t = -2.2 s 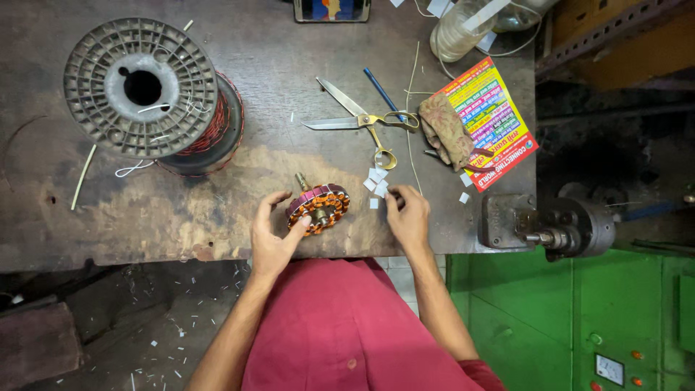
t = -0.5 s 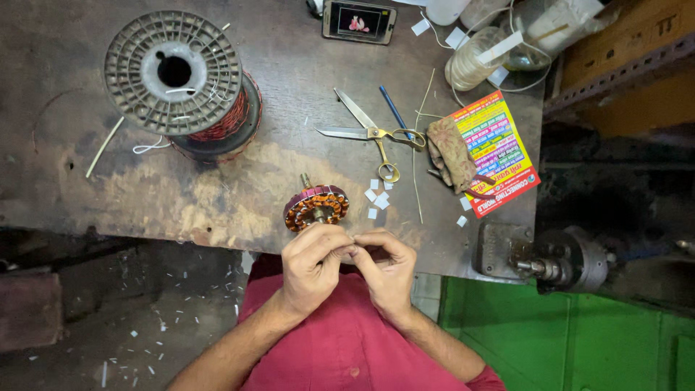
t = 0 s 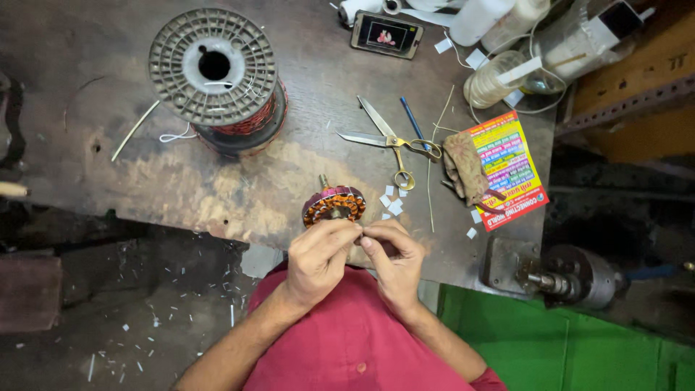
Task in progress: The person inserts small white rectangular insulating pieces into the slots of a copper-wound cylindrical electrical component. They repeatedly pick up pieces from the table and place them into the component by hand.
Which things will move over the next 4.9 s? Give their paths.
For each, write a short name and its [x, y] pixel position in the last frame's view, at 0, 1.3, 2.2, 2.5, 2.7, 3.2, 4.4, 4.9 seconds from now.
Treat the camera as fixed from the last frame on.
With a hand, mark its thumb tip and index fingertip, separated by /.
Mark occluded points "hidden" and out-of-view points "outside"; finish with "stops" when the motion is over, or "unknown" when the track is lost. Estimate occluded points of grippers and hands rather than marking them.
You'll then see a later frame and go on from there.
copper-wound stator with shaft: [333, 206] [333, 193] [348, 195] [348, 195] [345, 199] [343, 194] [344, 188] [345, 189]
small white insulating piece: hidden [373, 215] [359, 208] [358, 208] [356, 210] [365, 210] [357, 193] [353, 190]
left hand: [349, 237]/[355, 229] [333, 209]/[325, 176] [343, 200]/[350, 190] [342, 203]/[349, 193] [346, 203]/[350, 196] [346, 202]/[348, 195] [345, 195]/[347, 193] [346, 196]/[347, 196]
right hand: [362, 241]/[362, 231] [369, 218]/[370, 211] [360, 209]/[362, 195] [358, 209]/[360, 199] [355, 209]/[359, 199] [366, 210]/[371, 203] [352, 195]/[363, 196] [350, 193]/[355, 189]

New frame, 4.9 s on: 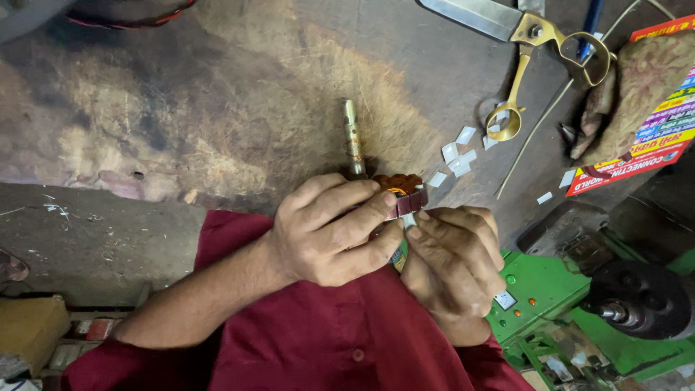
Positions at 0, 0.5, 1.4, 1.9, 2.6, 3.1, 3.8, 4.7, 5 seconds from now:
copper-wound stator with shaft: [388, 200] [395, 198] [391, 200] [388, 202] [390, 207] [368, 278] [347, 315] [353, 377] [353, 377]
small white insulating piece: [408, 220] [412, 222] [404, 236] [399, 241] hidden hidden hidden hidden hidden
left hand: [392, 230]/[393, 231] [391, 221]/[382, 233] [385, 247]/[391, 253] [385, 242]/[392, 246] [391, 245]/[392, 242] [355, 283]/[339, 250] [278, 349]/[274, 246] outside outside
right hand: [398, 220]/[416, 229] [411, 238]/[424, 215] [405, 245]/[433, 219] [397, 249]/[426, 218] [402, 243]/[420, 223] [472, 237]/[483, 227] [474, 253]/[483, 242] outside outside

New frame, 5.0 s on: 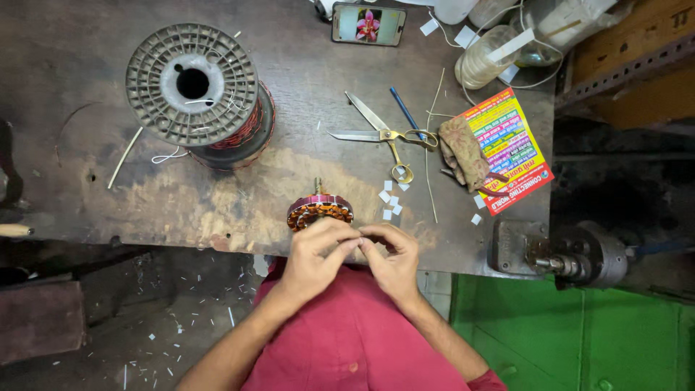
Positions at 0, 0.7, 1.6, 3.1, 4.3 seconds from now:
copper-wound stator with shaft: [319, 213] [319, 213] [319, 213] [344, 199] [335, 189]
small white insulating piece: [362, 239] [337, 261] hidden [357, 212] [369, 210]
left hand: [351, 242]/[354, 235] [331, 249]/[332, 249] [337, 257]/[337, 245] [338, 212]/[343, 200] [348, 209]/[345, 202]
right hand: [362, 241]/[363, 231] [344, 258]/[342, 250] [348, 250]/[346, 246] [359, 213]/[359, 202] [369, 206]/[376, 208]

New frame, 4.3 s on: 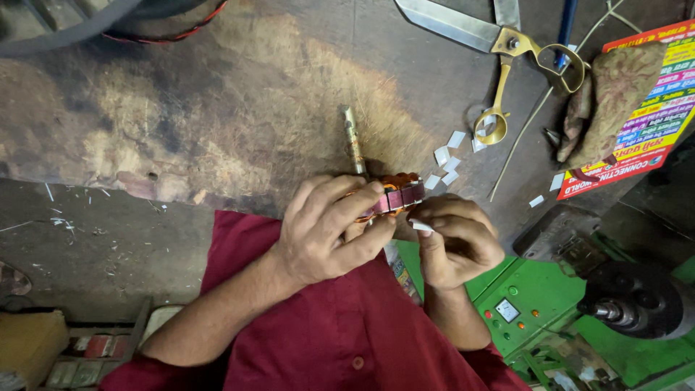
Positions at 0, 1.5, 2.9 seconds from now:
copper-wound stator with shaft: [382, 199] [363, 171] [372, 154]
small white insulating piece: [421, 227] [400, 202] hidden
left hand: [385, 220]/[392, 219] [383, 211]/[377, 216] [385, 211]/[371, 219]
right hand: [424, 222]/[434, 225] [394, 238]/[417, 209] [403, 208]/[422, 201]

